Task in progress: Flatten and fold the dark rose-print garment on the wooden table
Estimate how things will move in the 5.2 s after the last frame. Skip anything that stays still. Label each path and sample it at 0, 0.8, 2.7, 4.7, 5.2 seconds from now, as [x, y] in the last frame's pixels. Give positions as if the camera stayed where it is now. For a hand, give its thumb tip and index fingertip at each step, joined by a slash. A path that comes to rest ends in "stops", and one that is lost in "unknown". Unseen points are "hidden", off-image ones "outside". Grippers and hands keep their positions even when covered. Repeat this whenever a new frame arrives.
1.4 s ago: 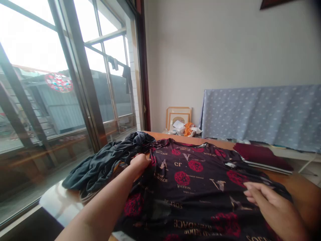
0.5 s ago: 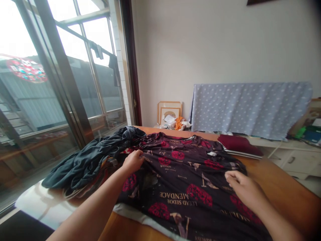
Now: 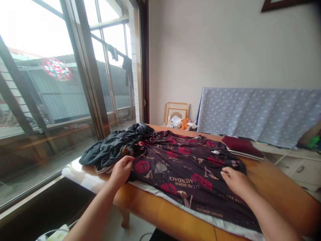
left hand: [133, 161]/[135, 160] [128, 179]/[128, 174] unknown
right hand: [223, 174]/[222, 172] [293, 224]/[286, 215] outside/[316, 185] outside [268, 210]/[264, 200]

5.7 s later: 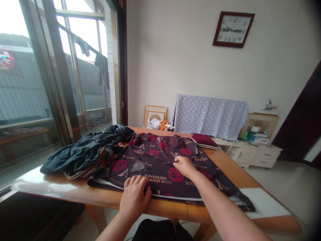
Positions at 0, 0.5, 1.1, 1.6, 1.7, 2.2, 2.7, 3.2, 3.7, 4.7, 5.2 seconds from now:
left hand: [148, 187]/[150, 186] [151, 191]/[150, 194] [152, 199]/[152, 202] [153, 198]/[150, 205] [153, 198]/[149, 205] [153, 198]/[150, 205] [152, 197]/[149, 205] [148, 188]/[145, 197] [93, 183]/[92, 178] [89, 174]/[95, 168] [84, 176]/[85, 175]
right hand: [175, 165]/[175, 162] [171, 163]/[170, 164] [171, 160]/[171, 161] [168, 159]/[168, 160] [169, 156]/[168, 158] [170, 151]/[169, 152] [162, 176]/[163, 177] [163, 183]/[162, 182] [164, 189]/[160, 192] [167, 178]/[164, 180] [164, 193]/[160, 195]

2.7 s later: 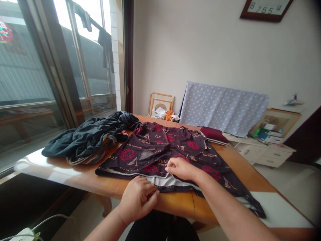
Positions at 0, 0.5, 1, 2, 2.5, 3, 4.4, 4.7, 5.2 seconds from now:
left hand: [157, 193]/[153, 200] [153, 184]/[150, 193] [93, 172]/[93, 166] [90, 162]/[96, 156] [84, 163]/[86, 162] [98, 162]/[94, 157] [166, 187]/[171, 189] [174, 185]/[171, 190] [178, 177]/[169, 183]
right hand: [168, 171]/[169, 171] [169, 179]/[168, 177] [170, 186]/[165, 188] [173, 174]/[171, 176] [170, 189]/[165, 190] [181, 179]/[177, 179] [221, 199]/[215, 197] [243, 194]/[236, 189] [257, 206]/[253, 196]

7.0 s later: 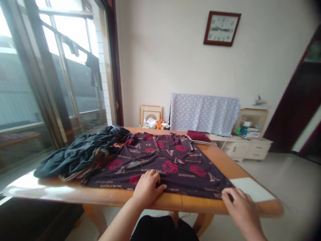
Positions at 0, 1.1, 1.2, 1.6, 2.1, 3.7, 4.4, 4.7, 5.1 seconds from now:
dark rose-print garment: [153, 159] [151, 163] [151, 163] [151, 162] [152, 162] [155, 178] [154, 183] [155, 186] [160, 182]
left hand: [164, 187]/[159, 185] [126, 192]/[128, 189] [133, 192]/[135, 190] [143, 191]/[146, 190] [143, 192]/[145, 193] [132, 223]/[132, 226] unknown
right hand: [225, 195]/[224, 195] [226, 195]/[225, 194] [226, 196]/[224, 194] [226, 194]/[224, 193] [226, 195]/[225, 195] [257, 235]/[258, 238] outside [240, 210]/[238, 211] [220, 176]/[218, 179]

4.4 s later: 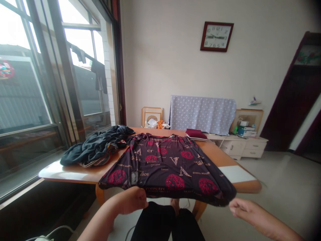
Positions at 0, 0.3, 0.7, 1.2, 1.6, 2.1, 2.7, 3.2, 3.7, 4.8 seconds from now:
right hand: [232, 209]/[233, 212] [224, 184]/[223, 187] [211, 162]/[210, 165] [189, 152]/[190, 154] [167, 149]/[168, 150] [157, 149]/[160, 150] [161, 144]/[161, 145] [161, 146]/[161, 148] [158, 150]/[157, 151] [176, 157]/[175, 156]

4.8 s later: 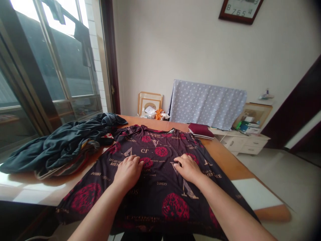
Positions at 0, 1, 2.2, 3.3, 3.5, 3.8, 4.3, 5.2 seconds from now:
dark rose-print garment: [156, 175] [158, 173] [158, 178] [159, 235] outside outside [158, 220] [168, 184]
left hand: [141, 162]/[140, 160] [146, 166]/[140, 158] [131, 177]/[135, 169] [112, 226]/[110, 228] outside [123, 239]/[120, 238] [146, 175]/[145, 175] [175, 156]/[175, 156]
right hand: [177, 164]/[176, 161] [219, 166]/[216, 164] [221, 187]/[214, 179] [253, 231]/[255, 237] outside outside [203, 181]/[198, 176] [211, 162]/[206, 162]

